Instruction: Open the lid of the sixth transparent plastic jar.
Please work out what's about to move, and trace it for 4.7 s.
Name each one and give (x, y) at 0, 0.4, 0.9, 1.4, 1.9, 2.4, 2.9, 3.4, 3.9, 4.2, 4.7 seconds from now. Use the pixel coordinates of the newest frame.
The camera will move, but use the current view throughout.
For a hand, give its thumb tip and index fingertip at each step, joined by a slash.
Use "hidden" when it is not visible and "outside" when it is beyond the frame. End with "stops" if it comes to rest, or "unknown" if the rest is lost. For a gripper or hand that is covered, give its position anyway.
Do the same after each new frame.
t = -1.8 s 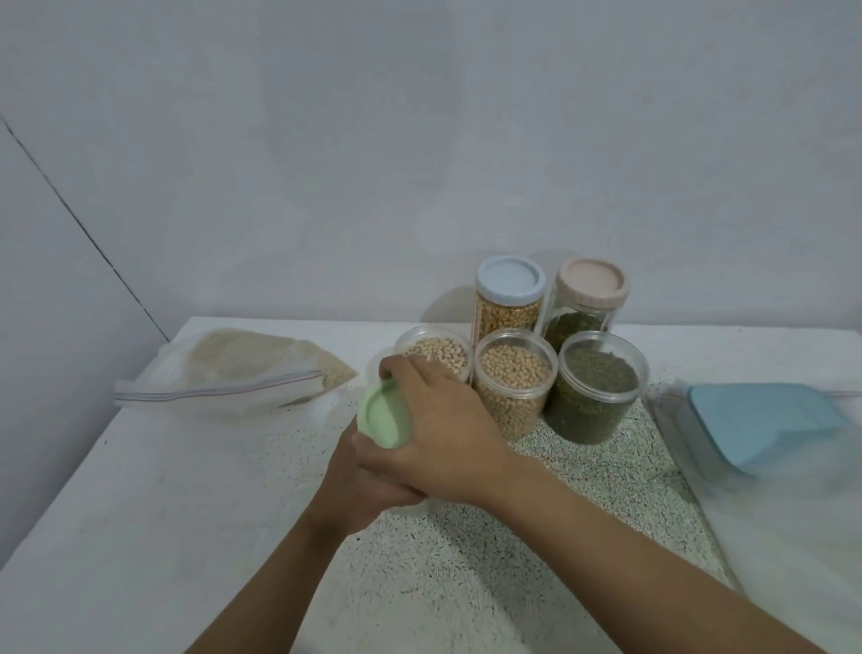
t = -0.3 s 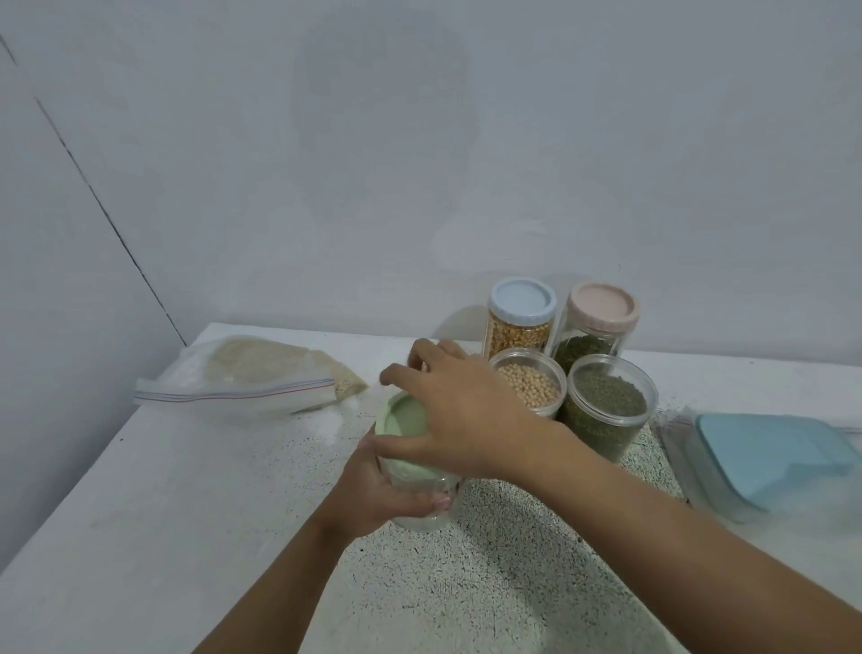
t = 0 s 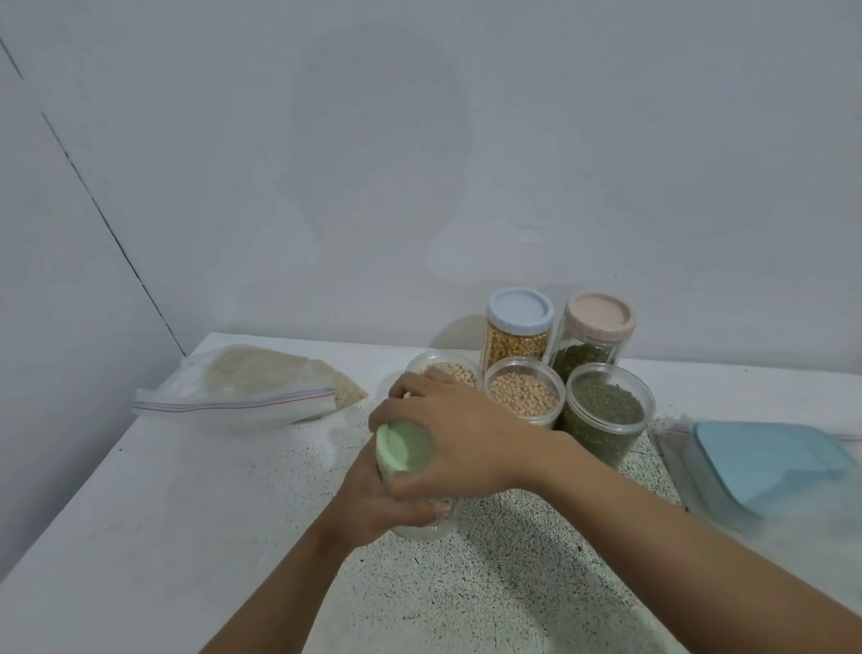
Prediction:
light green jar lid: (419, 440) (418, 440) (415, 441) (417, 444) (418, 450) (416, 452) (417, 445) (519, 469) (537, 527) stops
clear plastic jar with printed label: (420, 494) (420, 492) (419, 497) (419, 499) (419, 501) (416, 502) (416, 498) (436, 480) (473, 478) (474, 479) (467, 484)
left hand: (441, 507)/(426, 433) (440, 506)/(431, 444) (443, 506)/(421, 428) (435, 512)/(422, 434) (447, 510)/(418, 426) (438, 524)/(418, 425) (432, 521)/(430, 440) (463, 519)/(431, 431) (484, 531)/(469, 431) (489, 544)/(470, 434) (400, 434)/(405, 420)
right hand: (383, 481)/(368, 426) (363, 462)/(381, 397) (371, 474)/(357, 429) (383, 489)/(358, 432) (396, 516)/(359, 449) (385, 508)/(359, 452) (384, 493)/(365, 424) (507, 421)/(495, 418) (533, 504)/(510, 481) (524, 481)/(503, 472) (504, 378)/(494, 382)

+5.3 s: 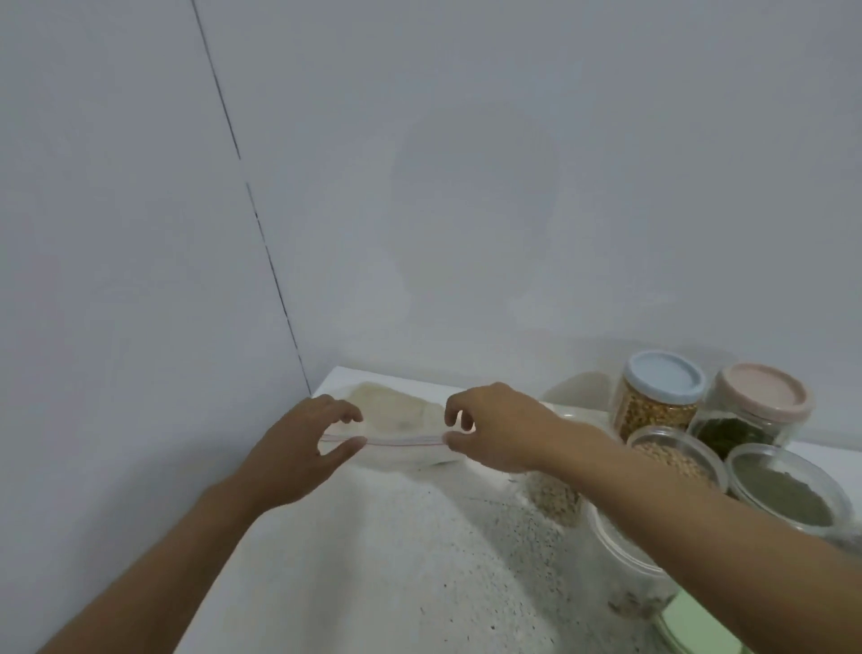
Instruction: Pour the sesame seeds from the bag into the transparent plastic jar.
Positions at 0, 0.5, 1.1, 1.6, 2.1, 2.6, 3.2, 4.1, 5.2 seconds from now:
zip bag of sesame seeds: (397, 426) (374, 426) (381, 415) (362, 456) (402, 482) (453, 546) (473, 554) (464, 559) (474, 541)
left hand: (368, 440)/(363, 426) (362, 461)/(361, 437) (346, 395)/(339, 397) (333, 346)/(324, 357) (403, 384)/(389, 399) (477, 448)/(465, 462) (464, 472)/(476, 481) (458, 458)/(454, 486) (423, 456)/(398, 493)
right hand: (442, 431)/(445, 422) (398, 462)/(410, 435) (415, 395)/(417, 392) (424, 331)/(423, 327) (460, 324)/(455, 319) (472, 399)/(475, 390) (469, 458)/(473, 455) (493, 485)/(485, 468) (454, 414)/(480, 450)

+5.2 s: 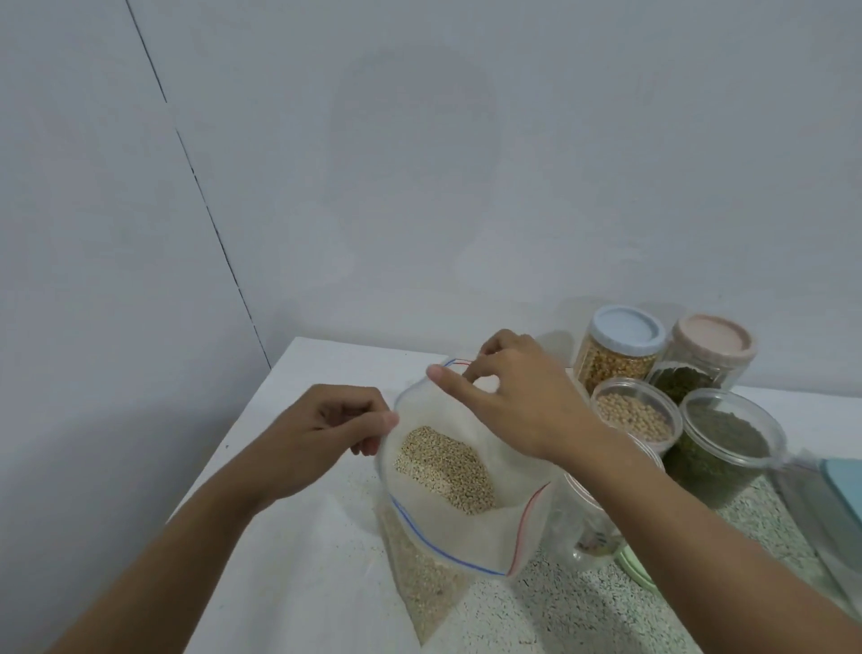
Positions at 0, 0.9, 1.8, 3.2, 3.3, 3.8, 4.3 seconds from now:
zip bag of sesame seeds: (455, 492) (467, 490) (412, 406) (392, 386) (392, 372) (406, 303) (445, 290)
left hand: (401, 413)/(377, 451) (429, 408)/(443, 411) (329, 336)/(340, 350) (279, 300)/(282, 307) (275, 274)/(277, 283) (270, 174)/(278, 180) (288, 140)/(299, 150)
right hand: (431, 368)/(457, 405) (451, 360)/(459, 377) (421, 277)/(428, 300) (445, 275)/(442, 274) (449, 251)/(448, 248) (518, 156)/(517, 151) (596, 126)/(593, 121)

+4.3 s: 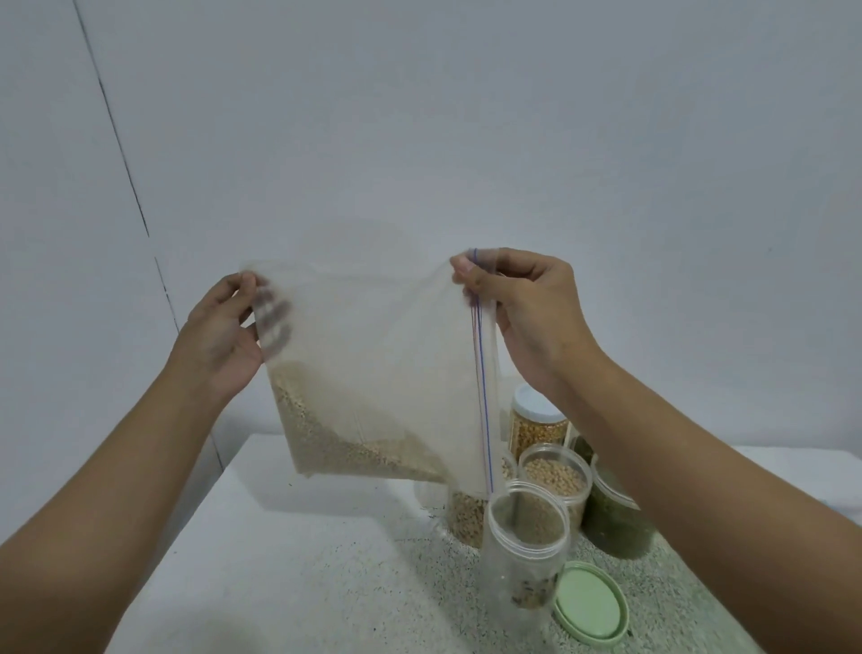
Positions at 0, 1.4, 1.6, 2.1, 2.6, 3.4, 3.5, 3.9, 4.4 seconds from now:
zip bag of sesame seeds: (377, 378) (445, 387) (447, 381) (454, 373) stops
left hand: (258, 275)/(267, 283) (319, 259)/(332, 264) (321, 247)/(337, 255) (331, 236)/(348, 243) (331, 235)/(349, 246) (330, 231)/(348, 241) (331, 230)/(349, 242) (334, 230)/(350, 240) (338, 229)/(355, 241)
right hand: (459, 270)/(457, 268) (559, 304)/(551, 300) (566, 298)/(556, 293) (582, 300)/(578, 298) stops

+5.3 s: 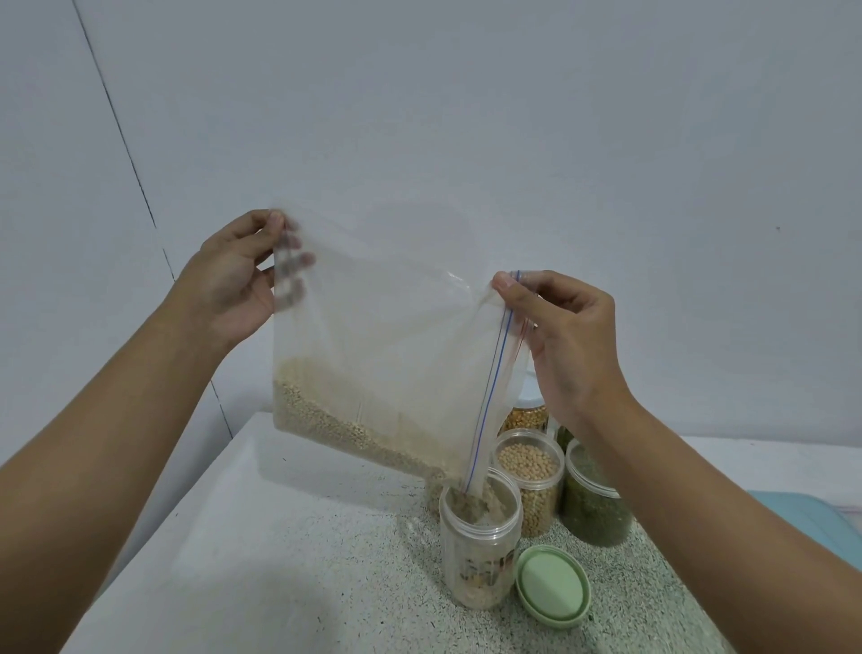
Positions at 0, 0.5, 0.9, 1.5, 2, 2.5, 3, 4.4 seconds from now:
left hand: (287, 218)/(296, 230) (276, 207)/(285, 217) (274, 202)/(282, 212) (275, 201)/(282, 211) (280, 202)/(287, 212) (286, 206)/(294, 215) (285, 205)/(291, 213) (294, 195)/(298, 204)

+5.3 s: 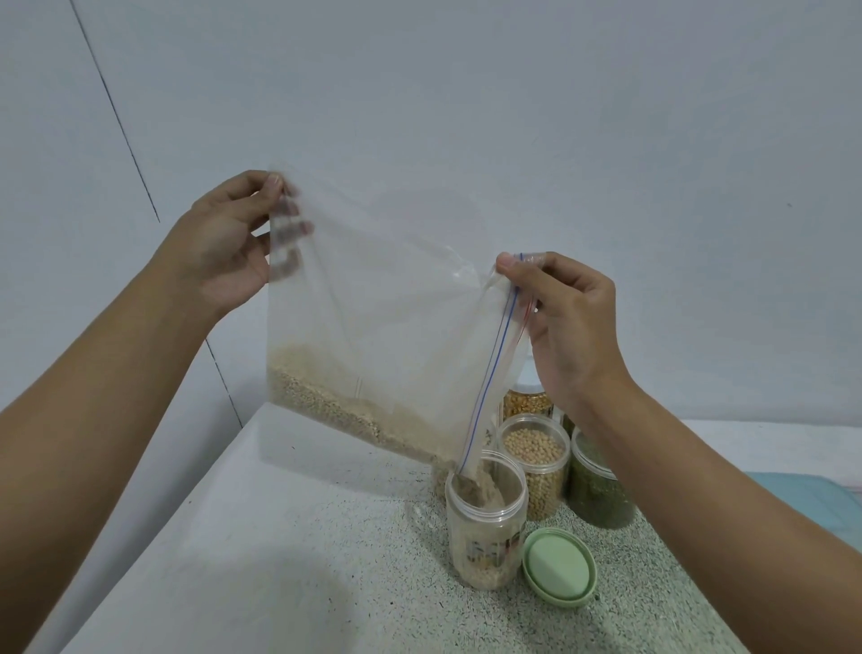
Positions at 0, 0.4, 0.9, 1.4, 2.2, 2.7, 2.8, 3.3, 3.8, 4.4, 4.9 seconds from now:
left hand: (286, 180)/(292, 192) (286, 179)/(291, 187) (284, 179)/(291, 191) (285, 178)/(290, 190) (284, 173)/(288, 185) (289, 169)/(291, 180) (288, 170)/(292, 181) (290, 173)/(295, 187) (286, 165)/(291, 179) (283, 160)/(288, 171) (294, 155)/(299, 166)

